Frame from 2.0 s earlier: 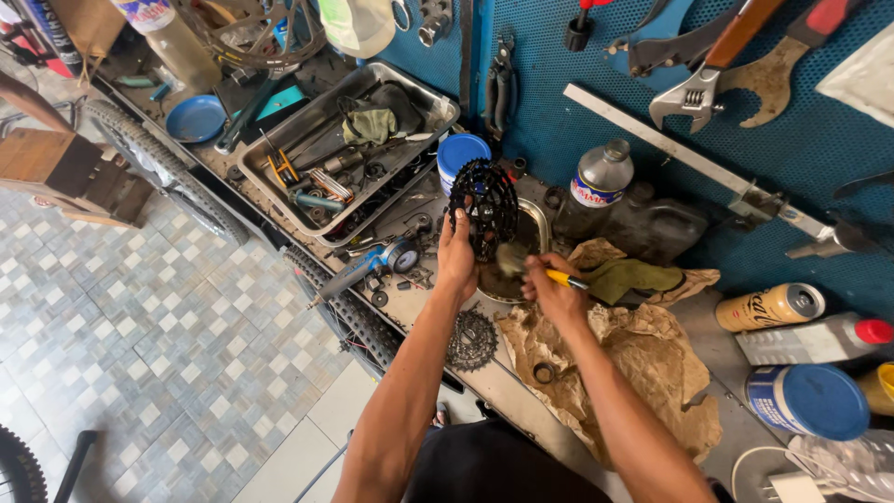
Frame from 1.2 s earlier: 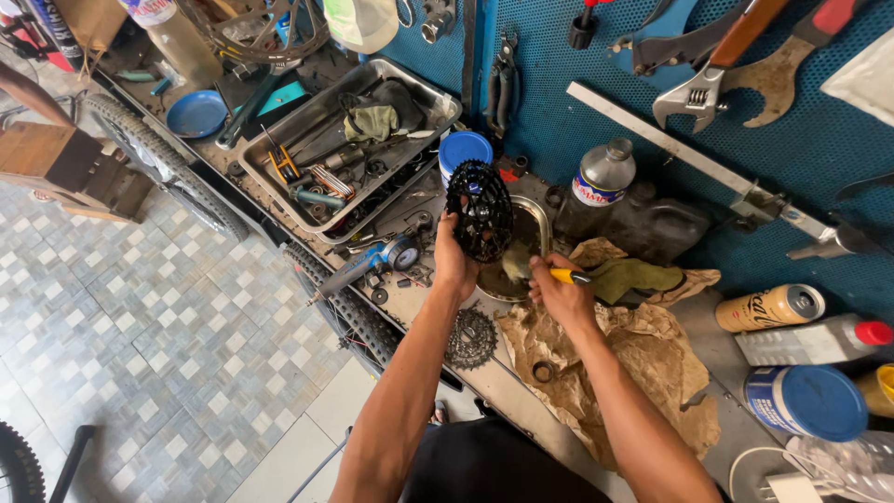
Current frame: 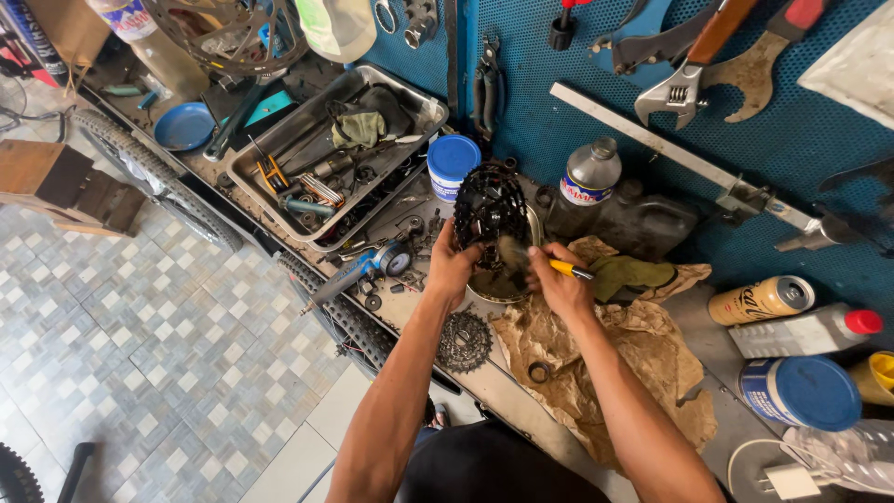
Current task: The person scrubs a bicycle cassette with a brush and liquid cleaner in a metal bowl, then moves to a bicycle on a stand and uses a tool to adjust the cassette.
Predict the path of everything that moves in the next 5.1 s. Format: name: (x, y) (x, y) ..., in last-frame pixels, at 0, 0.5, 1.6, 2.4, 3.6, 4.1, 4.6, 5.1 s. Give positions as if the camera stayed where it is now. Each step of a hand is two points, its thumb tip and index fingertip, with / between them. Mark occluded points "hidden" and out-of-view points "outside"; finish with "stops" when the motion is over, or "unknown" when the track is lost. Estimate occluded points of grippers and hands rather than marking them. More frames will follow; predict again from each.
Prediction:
black bicycle cassette: (490, 210) (474, 206) (492, 202) (490, 200) (481, 209) (472, 204) (469, 203) (489, 202)
yellow-handled paintbrush: (545, 263) (547, 267) (526, 253) (535, 246) (529, 270) (536, 272) (552, 246) (532, 261)
left hand: (480, 249)/(463, 213) (462, 238)/(455, 210) (475, 238)/(472, 214) (475, 236)/(464, 212) (460, 238)/(441, 220) (446, 224)/(443, 211) (459, 234)/(444, 207) (473, 230)/(459, 198)
right hand: (531, 253)/(529, 260) (536, 260)/(537, 257) (514, 246)/(520, 254) (527, 233)/(520, 241) (515, 266)/(515, 262) (528, 275)/(527, 258) (551, 232)/(541, 243) (516, 246)/(522, 260)

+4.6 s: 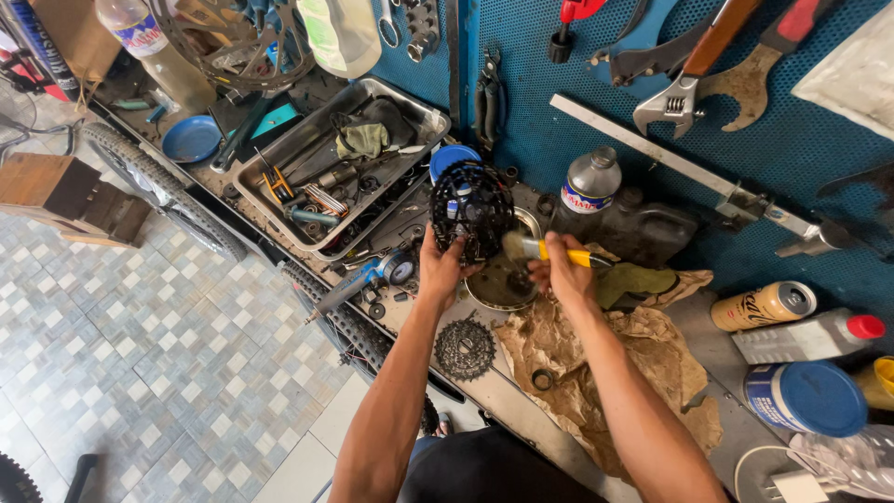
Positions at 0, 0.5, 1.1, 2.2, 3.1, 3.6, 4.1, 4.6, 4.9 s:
black bicycle cassette: (471, 210) (491, 208) (486, 222) (501, 231) (492, 230) (491, 237) (505, 241) (503, 234) (487, 236)
yellow-handled paintbrush: (553, 251) (533, 266) (539, 278) (519, 260) (551, 251) (527, 268) (514, 260) (548, 238) (534, 278)
left hand: (462, 240)/(446, 214) (475, 236)/(461, 205) (469, 251)/(457, 221) (479, 263)/(477, 218) (470, 263)/(464, 220) (473, 259)/(462, 220) (490, 257)/(483, 221) (484, 259)/(478, 217) (471, 247)/(458, 214)
right hand: (552, 238)/(542, 249) (517, 252)/(523, 266) (525, 281)/(524, 269) (511, 257)/(522, 254) (544, 243)/(536, 245) (514, 269)/(517, 254) (512, 261)/(514, 253) (544, 230)/(535, 239) (524, 284)/(525, 265)

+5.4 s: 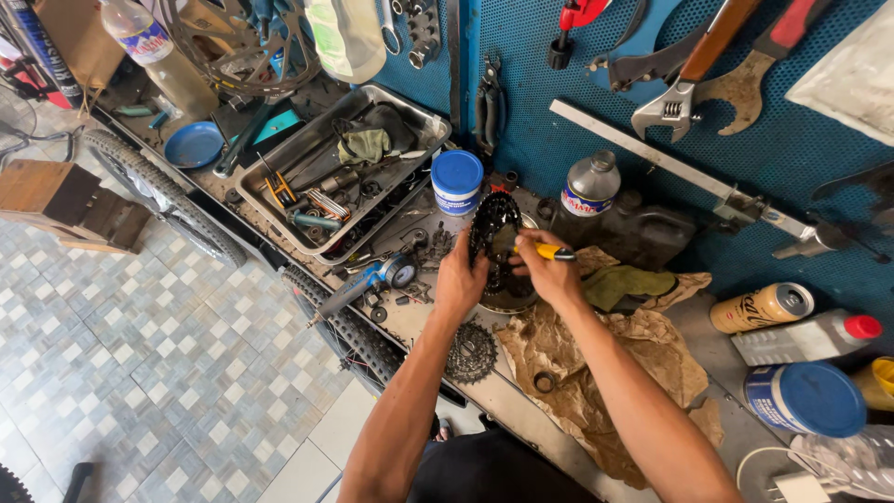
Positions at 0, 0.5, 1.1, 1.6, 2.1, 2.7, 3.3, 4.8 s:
black bicycle cassette: (494, 238) (483, 245) (482, 234) (491, 232) (498, 233) (495, 239) (469, 240) (480, 232)
yellow-handled paintbrush: (535, 249) (517, 259) (535, 270) (513, 272) (535, 246) (534, 251) (549, 268) (566, 255)
left hand: (484, 256)/(469, 221) (473, 255)/(457, 227) (469, 253)/(456, 214) (476, 255)/(466, 215) (479, 258)/(475, 220) (477, 259)/(467, 226) (448, 248)/(442, 235) (458, 242)/(451, 229)
right hand: (520, 240)/(518, 230) (507, 261)/(509, 238) (525, 272)/(528, 256) (504, 270)/(505, 253) (522, 242)/(516, 241) (516, 242)/(511, 240) (535, 268)/(535, 268) (549, 246)/(547, 239)

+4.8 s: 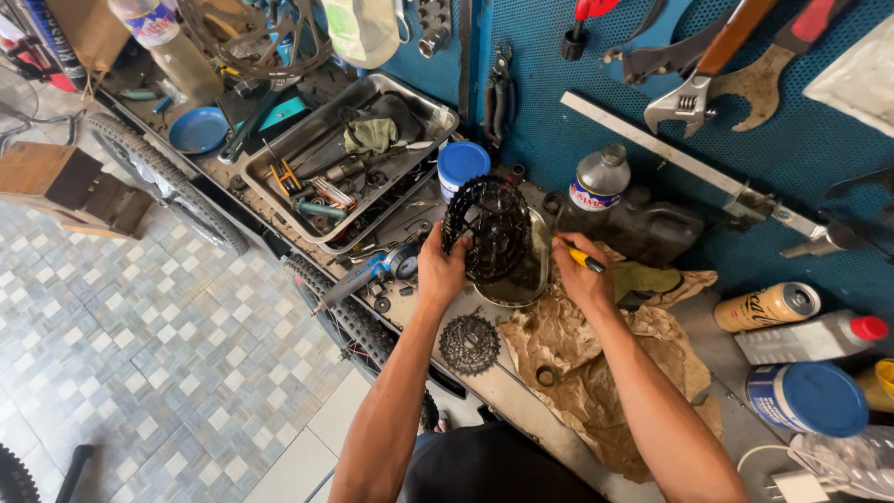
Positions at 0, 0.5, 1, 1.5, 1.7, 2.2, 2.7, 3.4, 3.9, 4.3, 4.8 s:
black bicycle cassette: (486, 228) (484, 233) (490, 234) (478, 222) (478, 213) (497, 219) (464, 215) (477, 222) (484, 231) (498, 247) (502, 246)
yellow-handled paintbrush: (571, 253) (555, 254) (553, 253) (549, 257) (563, 261) (569, 259) (564, 262) (553, 259) (561, 252) (568, 225) (557, 212)
left hand: (464, 238)/(457, 224) (463, 244)/(452, 228) (469, 247)/(450, 228) (461, 235)/(454, 221) (452, 230)/(446, 217) (459, 227)/(438, 232) (439, 226)/(440, 219) (446, 226)/(461, 215) (452, 232)/(466, 222) (465, 247)/(478, 241) (472, 241)/(488, 237)
right hand: (555, 243)/(553, 237) (542, 250)/(542, 242) (542, 251)/(542, 243) (538, 257)/(539, 247) (552, 260)/(549, 252) (542, 250)/(548, 242) (550, 266)/(555, 252) (538, 251)/(537, 256) (546, 243)/(547, 244) (554, 215)/(552, 217) (542, 201)/(538, 202)

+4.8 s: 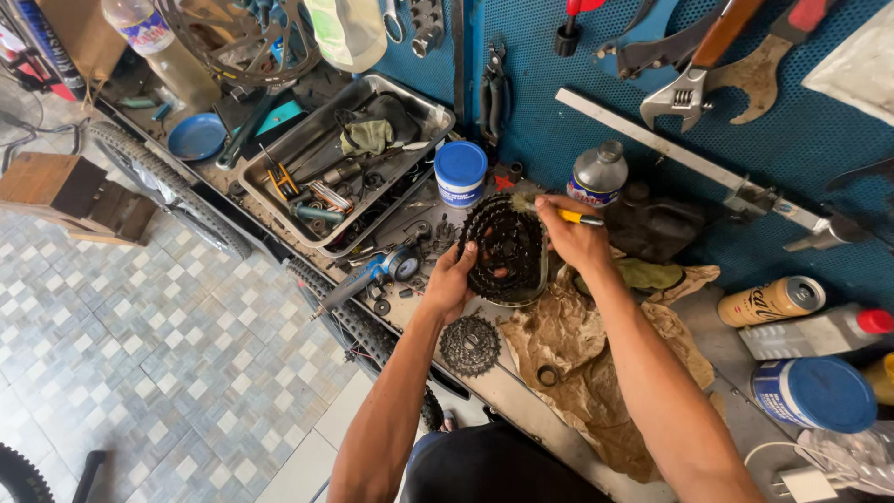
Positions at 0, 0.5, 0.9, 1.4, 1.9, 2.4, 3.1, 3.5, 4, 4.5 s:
black bicycle cassette: (501, 246) (488, 220) (504, 222) (503, 230) (497, 236) (492, 221) (494, 222) (487, 214) (485, 213) (490, 233)
yellow-handled paintbrush: (556, 211) (515, 291) (556, 224) (532, 246) (538, 251) (535, 277) (524, 289) (520, 297) stops
left hand: (472, 242)/(488, 238) (443, 220)/(471, 214) (480, 230)/(485, 220) (468, 225)/(482, 218) (463, 230)/(478, 225) (457, 219)/(475, 219) (474, 224)/(482, 217) (478, 222)/(475, 204) (470, 222)/(465, 190) (479, 241)/(472, 227)
right hand: (541, 200)/(537, 202) (501, 292)/(500, 275) (544, 212)/(530, 221) (518, 239)/(520, 223) (520, 245)/(521, 243) (520, 261)/(521, 276) (518, 290)/(530, 264) (567, 321)/(568, 285) (625, 384)/(637, 358) (618, 382)/(631, 359)

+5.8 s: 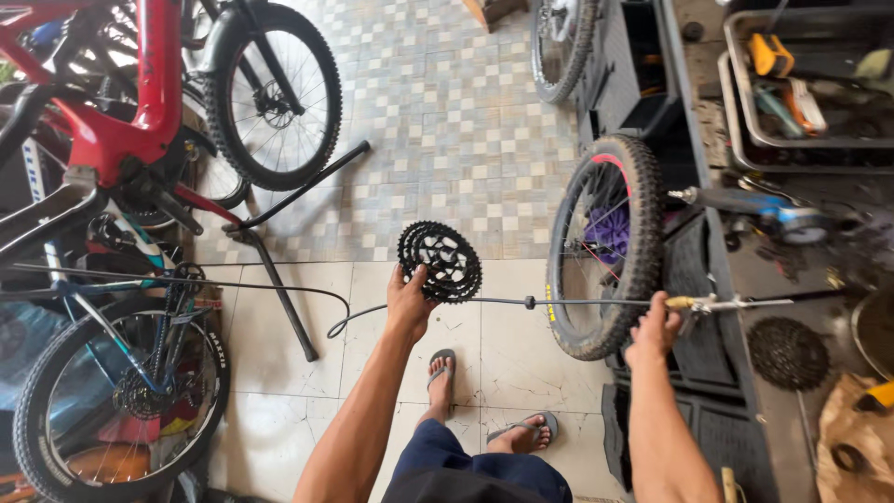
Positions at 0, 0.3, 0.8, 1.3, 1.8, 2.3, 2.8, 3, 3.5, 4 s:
black bicycle cassette: (440, 261) (373, 270) (367, 292) (343, 311) (335, 317) (352, 334) (356, 334) (354, 332) (363, 340) (357, 343)
metal air blow gun with hose: (712, 303) (702, 314) (392, 303) (348, 321) (358, 338) (373, 331) (380, 334) (366, 345) (367, 325) (350, 330)
left hand: (422, 265)/(421, 259) (357, 279)/(356, 270) (351, 295)/(348, 290) (332, 316)/(327, 312) (323, 328)/(323, 325) (331, 346)/(337, 344) (335, 350)/(341, 348) (333, 348)/(339, 346) (337, 349)/(349, 345) (349, 347)/(346, 338)
right hand: (661, 290)/(660, 299) (717, 296)/(692, 291) (390, 309)/(408, 309) (338, 331)/(359, 335) (348, 347)/(367, 350) (367, 337)/(388, 339) (370, 345)/(393, 350) (355, 353)/(374, 361) (362, 325)/(383, 327) (339, 346)/(361, 348)

